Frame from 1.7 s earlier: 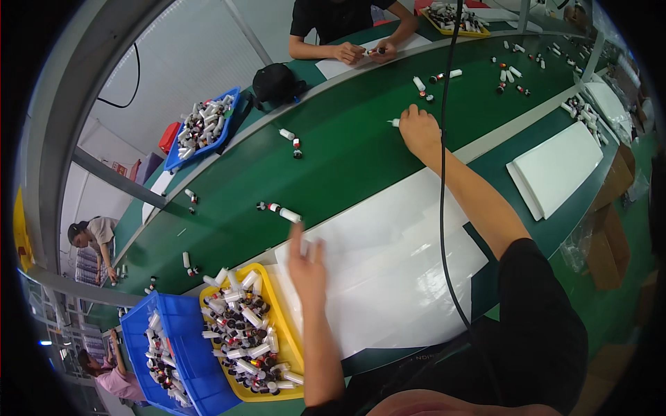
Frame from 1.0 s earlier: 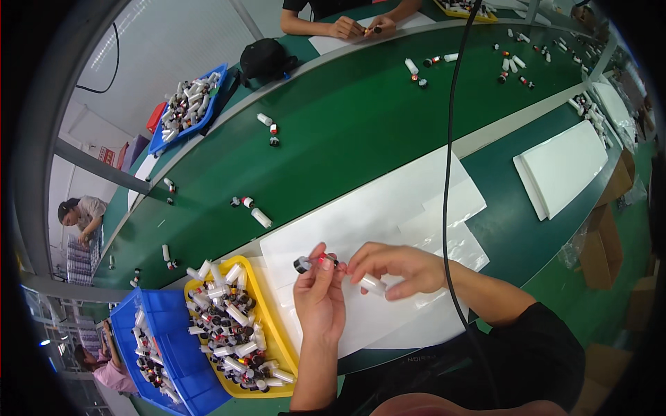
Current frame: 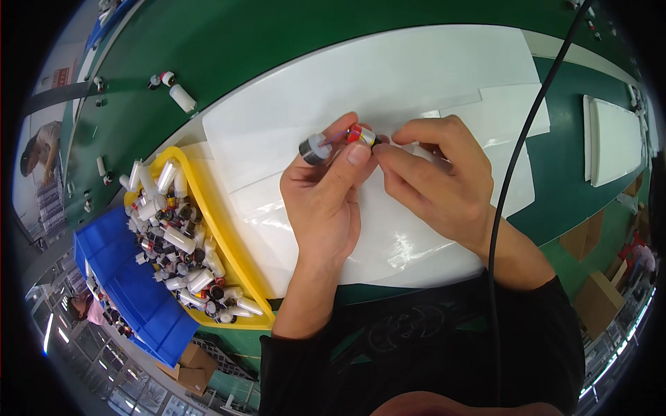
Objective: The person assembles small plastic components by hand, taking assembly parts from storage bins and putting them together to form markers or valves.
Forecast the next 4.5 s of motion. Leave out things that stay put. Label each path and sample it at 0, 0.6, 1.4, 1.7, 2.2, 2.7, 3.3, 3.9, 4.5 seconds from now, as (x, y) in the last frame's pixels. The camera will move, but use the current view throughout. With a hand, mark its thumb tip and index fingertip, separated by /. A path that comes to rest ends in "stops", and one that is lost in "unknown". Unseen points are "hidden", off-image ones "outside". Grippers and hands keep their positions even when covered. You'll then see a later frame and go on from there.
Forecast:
white tube assembly with red band and black cap: (364, 138) (367, 144) (435, 202) (440, 199) (432, 192) (379, 149) (392, 158) (381, 197) (350, 229)
left hand: (355, 147)/(348, 119) (355, 139)/(350, 122) (450, 205)/(443, 183) (448, 202)/(443, 186) (441, 191)/(437, 177) (372, 153)/(365, 140) (405, 192)/(386, 156) (409, 227)/(381, 200) (399, 267)/(377, 235)
right hand: (395, 162)/(395, 149) (399, 170)/(393, 152) (465, 113)/(467, 107) (472, 124)/(473, 117) (480, 133)/(474, 118) (423, 200)/(432, 182) (407, 197)/(418, 180) (417, 209)/(421, 195) (415, 265)/(397, 235)

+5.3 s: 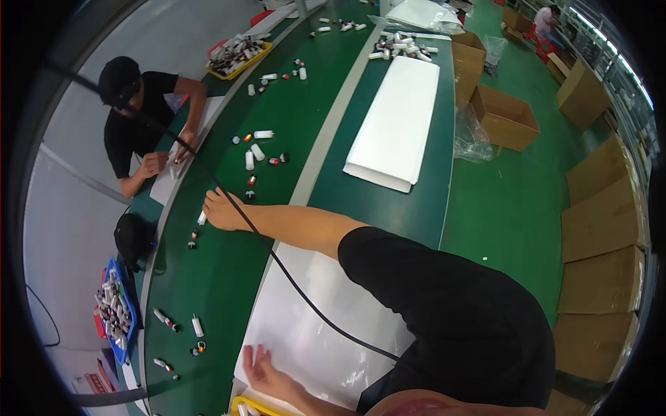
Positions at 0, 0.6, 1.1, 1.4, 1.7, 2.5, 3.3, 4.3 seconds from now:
white tube assembly with red band and black cap: (198, 228) (208, 285) (254, 362) (262, 358) (261, 364) (263, 361) (312, 340) (314, 328)
left hand: (260, 357)/(247, 348) (266, 351)/(267, 335) (259, 359)/(261, 340) (274, 353)/(264, 346) (281, 355)/(263, 346) (288, 360)/(266, 354) (329, 333)/(322, 329) (331, 316)/(329, 310)
right hand: (214, 217)/(210, 209) (220, 283)/(220, 276) (303, 348)/(282, 345) (296, 353)/(286, 345) (289, 349)/(282, 344) (289, 349)/(284, 345) (319, 279)/(318, 277) (337, 268)/(331, 261)

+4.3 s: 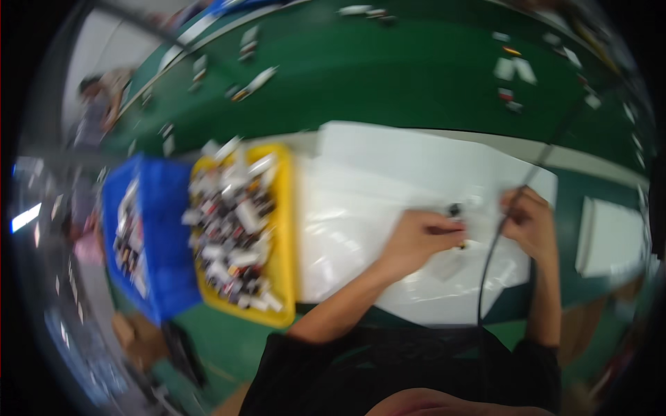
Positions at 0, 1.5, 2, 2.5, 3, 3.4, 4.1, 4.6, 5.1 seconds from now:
white tube assembly with red band and black cap: (456, 235) (434, 236) (424, 194) (328, 118) stops
white tube assembly with red band and black cap: (506, 88) (506, 88) (506, 88) (459, 103) (450, 204) (444, 213) (435, 218) (461, 234) (457, 237)
left hand: (459, 240)/(460, 233) (428, 251)/(427, 221) (403, 204)/(399, 173) (415, 183)/(420, 173) (436, 203)/(447, 190) (431, 222)/(431, 195) (419, 221)/(416, 204) (452, 233)/(457, 221) (455, 231)/(455, 222)
right hand: (505, 225)/(511, 217) (444, 245)/(445, 230) (449, 181)/(443, 161) (468, 104)/(468, 95) (455, 234)/(462, 216) (447, 237)/(456, 228) (495, 210)/(505, 201) (511, 224)/(512, 222) (523, 215)/(525, 223)

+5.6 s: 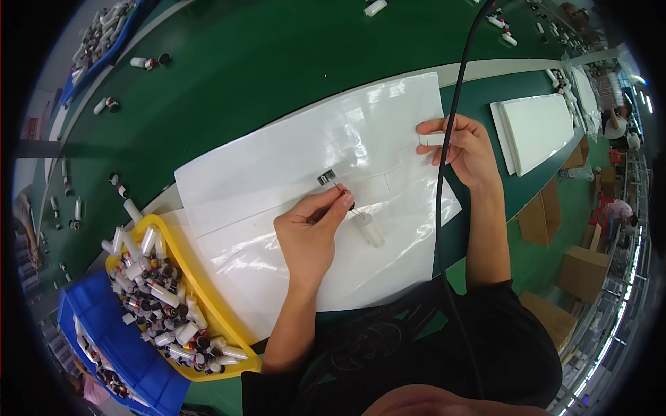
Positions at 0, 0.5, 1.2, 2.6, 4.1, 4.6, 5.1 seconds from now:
white tube assembly with red band and black cap: (349, 203) (352, 205) (294, 207) (311, 222) (134, 190) stops
white tube assembly with red band and black cap: (378, 6) (378, 6) (378, 6) (378, 6) (326, 190) (291, 206) (296, 209)
left hand: (347, 199)/(342, 189) (341, 200)/(335, 189) (290, 197)/(286, 186) (316, 231)/(306, 209) (330, 205)/(309, 183) (264, 207)/(284, 177) (296, 222)/(283, 199)
right hand: (447, 135)/(451, 139) (506, 123)/(503, 117) (336, 224)/(321, 207) (332, 211)/(328, 183) (330, 177)/(333, 174) (334, 230)/(336, 208) (336, 200)/(334, 218)

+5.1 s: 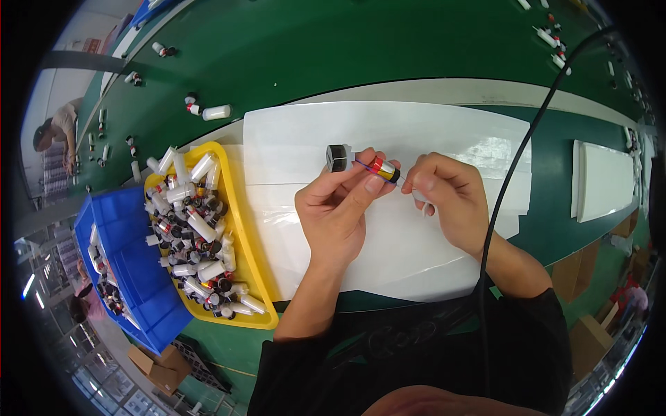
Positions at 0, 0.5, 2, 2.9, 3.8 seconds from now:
white tube assembly with red band and black cap: (382, 170) (399, 181) (387, 188) (433, 222) (174, 98)
left hand: (370, 185)/(366, 158) (369, 183)/(361, 166) (378, 186)/(374, 183) (402, 227)/(407, 199) (434, 237)/(448, 206)
right hand: (417, 174)/(408, 192) (406, 185)/(416, 186) (398, 209)/(401, 201) (423, 209)/(426, 195) (463, 135)/(460, 127)

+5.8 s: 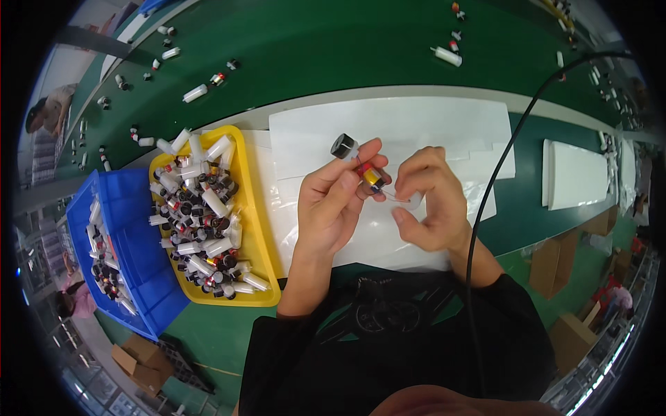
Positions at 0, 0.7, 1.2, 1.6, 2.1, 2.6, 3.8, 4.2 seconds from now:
white tube assembly with red-yellow band and black cap: (373, 178) (375, 180) (357, 177) (383, 170) (392, 164) (382, 169) (399, 230) (237, 79)
left hand: (342, 175)/(367, 149) (367, 182)/(369, 165) (346, 169)/(350, 161) (376, 163)/(378, 160) (388, 159)/(387, 157) (370, 158)/(374, 156) (391, 246)/(394, 211) (249, 83)/(230, 74)
right hand: (402, 205)/(401, 199) (380, 197)/(384, 191) (430, 147)/(434, 138) (490, 148)/(492, 149) (514, 150)/(510, 156) (425, 205)/(430, 185) (410, 254)/(406, 222) (338, 72)/(348, 57)

